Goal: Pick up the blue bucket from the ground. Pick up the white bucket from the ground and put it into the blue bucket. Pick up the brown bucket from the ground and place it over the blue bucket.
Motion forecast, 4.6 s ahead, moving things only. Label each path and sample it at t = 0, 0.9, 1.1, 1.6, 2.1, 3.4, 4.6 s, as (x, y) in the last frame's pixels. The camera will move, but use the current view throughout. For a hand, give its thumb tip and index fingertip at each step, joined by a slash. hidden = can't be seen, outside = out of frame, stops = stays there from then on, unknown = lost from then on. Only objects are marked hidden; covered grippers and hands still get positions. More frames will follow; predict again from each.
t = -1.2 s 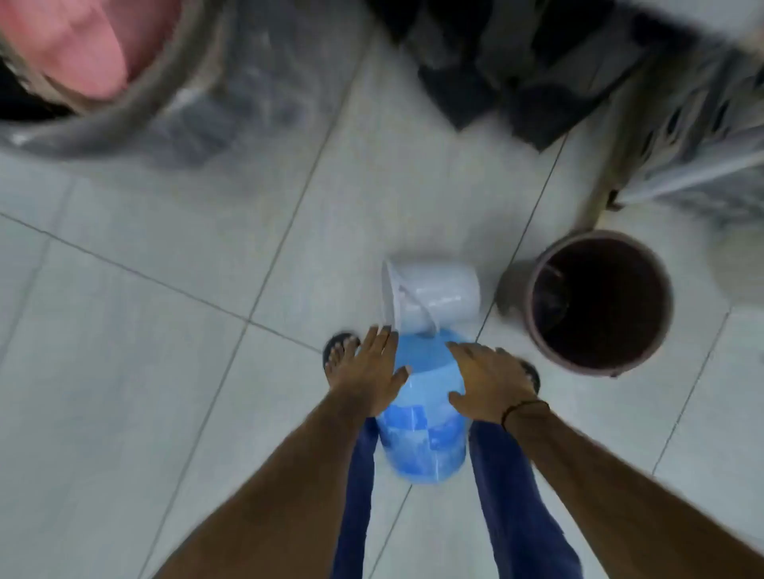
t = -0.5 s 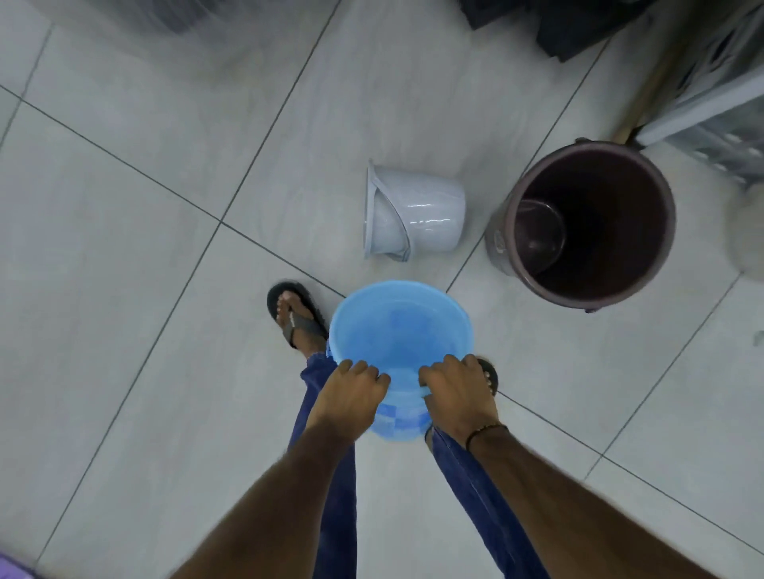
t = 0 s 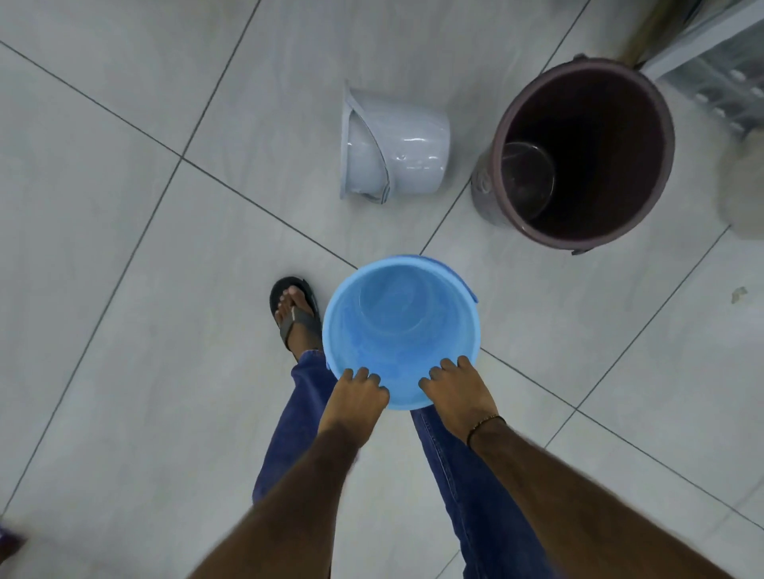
blue plastic bucket: (402, 331) (407, 337) (407, 337) (407, 337) (407, 337) (407, 337) (593, 133)
small white bucket: (394, 146) (388, 141) (358, 126) (342, 141) (344, 132) (398, 343) (619, 122)
left hand: (363, 407)/(371, 398) (349, 167)/(350, 168) (331, 137)/(337, 129) (319, 185)/(329, 168) (301, 177)/(305, 170) (345, 383)/(340, 360) outside
right hand: (447, 396)/(433, 386) (350, 117)/(349, 123) (358, 81)/(356, 101) (371, 168)/(360, 166) (390, 169)/(384, 182) (407, 399)/(417, 394) outside

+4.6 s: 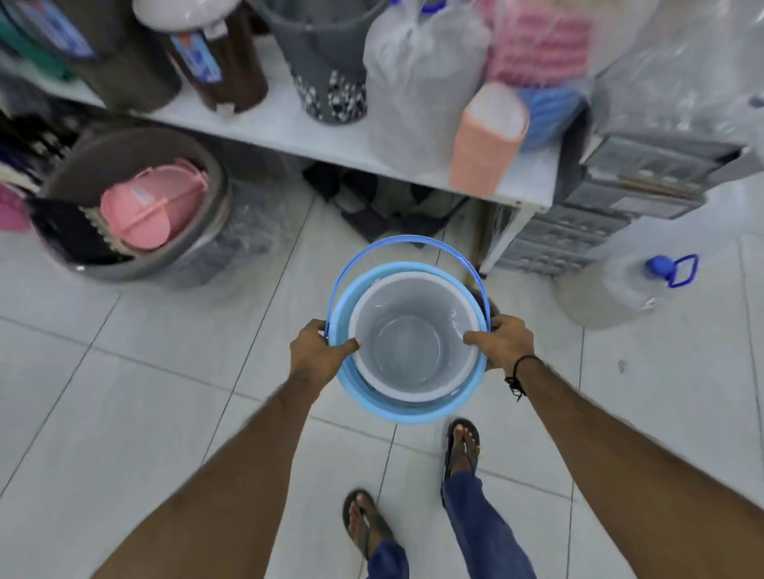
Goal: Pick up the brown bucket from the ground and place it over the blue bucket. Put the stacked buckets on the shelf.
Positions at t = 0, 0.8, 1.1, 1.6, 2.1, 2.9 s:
blue plastic bucket: (408, 341) (454, 344) (450, 356) (448, 357) (396, 300) outside
small white bucket: (414, 337) (465, 333) (460, 343) (457, 345) (403, 281) outside
large brown bucket: (449, 324) (449, 324) (449, 324) (454, 345) (399, 294) outside
left hand: (360, 339)/(337, 331) (428, 331)/(415, 327) (420, 363)/(410, 363) (417, 352)/(409, 342) (337, 287)/(335, 297) outside
right hand: (461, 341)/(477, 337) (498, 337)/(509, 341) (489, 333)/(501, 353) (482, 346)/(491, 356) (436, 257)/(453, 280) outside

